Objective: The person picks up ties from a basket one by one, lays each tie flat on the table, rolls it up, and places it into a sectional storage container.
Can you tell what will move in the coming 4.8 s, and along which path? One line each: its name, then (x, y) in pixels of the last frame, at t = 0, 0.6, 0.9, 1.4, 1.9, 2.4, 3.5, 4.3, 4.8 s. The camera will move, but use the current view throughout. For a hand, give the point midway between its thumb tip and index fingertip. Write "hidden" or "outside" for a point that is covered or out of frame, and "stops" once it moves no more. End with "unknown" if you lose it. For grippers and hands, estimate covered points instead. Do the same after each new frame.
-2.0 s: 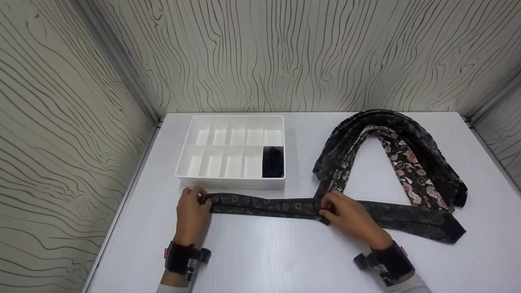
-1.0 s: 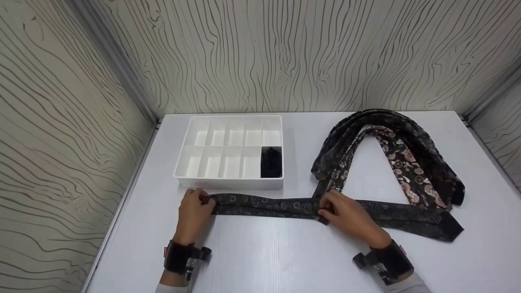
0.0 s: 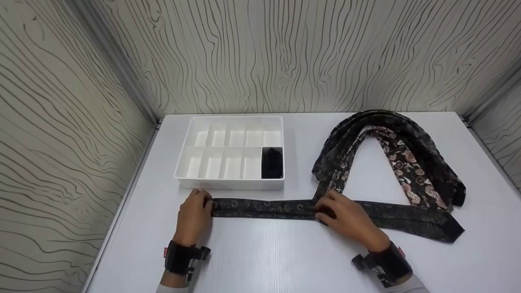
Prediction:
dark green paisley tie: (312, 210) (312, 211) (306, 210) (328, 211) (328, 210) (328, 211) (332, 211) stops
left hand: (219, 208) (230, 210) (225, 206) (235, 206) (232, 211) (233, 219) (246, 215) (250, 221) (253, 221)
right hand: (322, 220) (322, 219) (314, 218) (255, 224) (252, 222) (239, 216) (243, 218) (252, 219) (256, 222)

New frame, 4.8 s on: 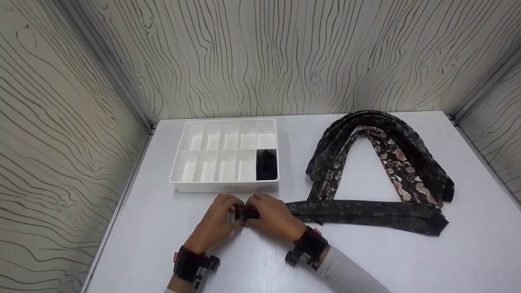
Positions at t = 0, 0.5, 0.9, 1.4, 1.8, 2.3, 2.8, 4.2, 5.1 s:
left hand: (249, 222) (251, 222) (256, 223) (252, 220) (256, 223) (261, 227) (264, 226) (269, 228) (273, 228)
right hand: (252, 223) (256, 223) (261, 221) (265, 222) (258, 221) (264, 226) (266, 225) (271, 227) (272, 227)

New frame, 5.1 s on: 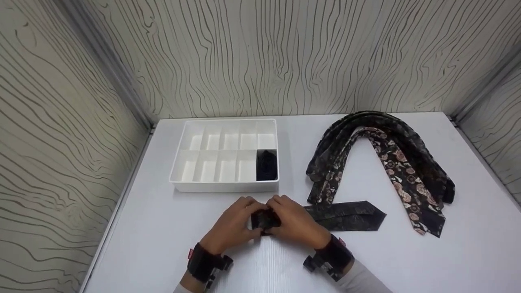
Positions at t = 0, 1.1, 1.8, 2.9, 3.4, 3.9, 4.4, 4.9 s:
dark green paisley tie: (322, 216) (321, 220) (323, 220) (268, 224) (270, 224) (270, 224) (271, 226) (273, 227)

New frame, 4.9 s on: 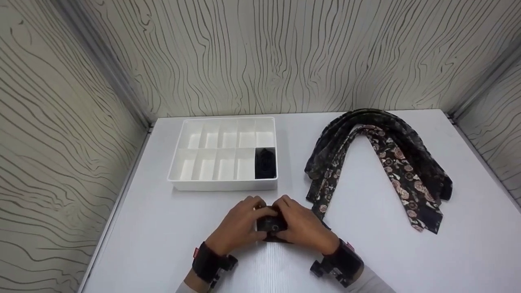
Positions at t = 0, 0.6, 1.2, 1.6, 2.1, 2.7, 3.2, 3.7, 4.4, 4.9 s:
dark green paisley tie: (272, 225) (273, 223) (273, 224) (274, 225) (278, 225) (273, 216) (264, 206) (265, 208) (254, 196) (246, 163)
left hand: (279, 230) (279, 228) (279, 230) (280, 229) (277, 216) (276, 206) (271, 204) (275, 210) (264, 198) (254, 167)
right hand: (280, 228) (281, 226) (280, 226) (281, 226) (286, 226) (279, 218) (286, 204) (277, 213) (286, 190) (279, 182)

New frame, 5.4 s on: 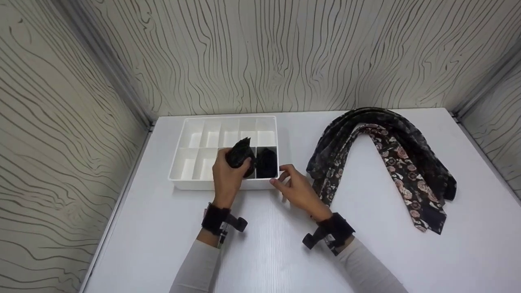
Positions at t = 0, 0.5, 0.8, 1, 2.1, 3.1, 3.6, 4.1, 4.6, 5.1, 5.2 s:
brown and grey floral tie: (373, 118) (373, 118) (373, 118) (373, 118) (373, 118) (373, 118) (372, 119) (357, 125) (354, 132) (343, 140) (341, 143)
left hand: (249, 162) (252, 165) (253, 166) (254, 166) (254, 171) (247, 170) (274, 186) (295, 187) (287, 183) (282, 181) (279, 180)
right hand: (280, 182) (279, 183) (279, 183) (279, 183) (279, 183) (299, 176) (314, 174) (292, 187) (314, 167) (340, 154) (344, 151)

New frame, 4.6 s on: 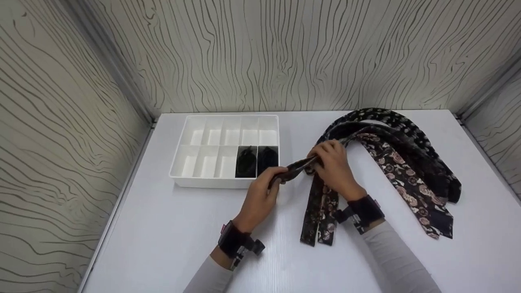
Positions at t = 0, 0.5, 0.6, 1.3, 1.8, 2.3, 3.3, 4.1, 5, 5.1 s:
brown and grey floral tie: (358, 133) (347, 140) (345, 143) (343, 145) (332, 157) (320, 160) (307, 173) (307, 221) stops
left hand: (290, 182) (285, 180) (282, 180) (248, 170) (235, 173) (213, 173) (193, 175) (178, 203) (242, 220) (265, 228)
right hand: (316, 167) (343, 154) (347, 152) (379, 144) (386, 153) (399, 147) (401, 159) (408, 226) (354, 206) (339, 207)

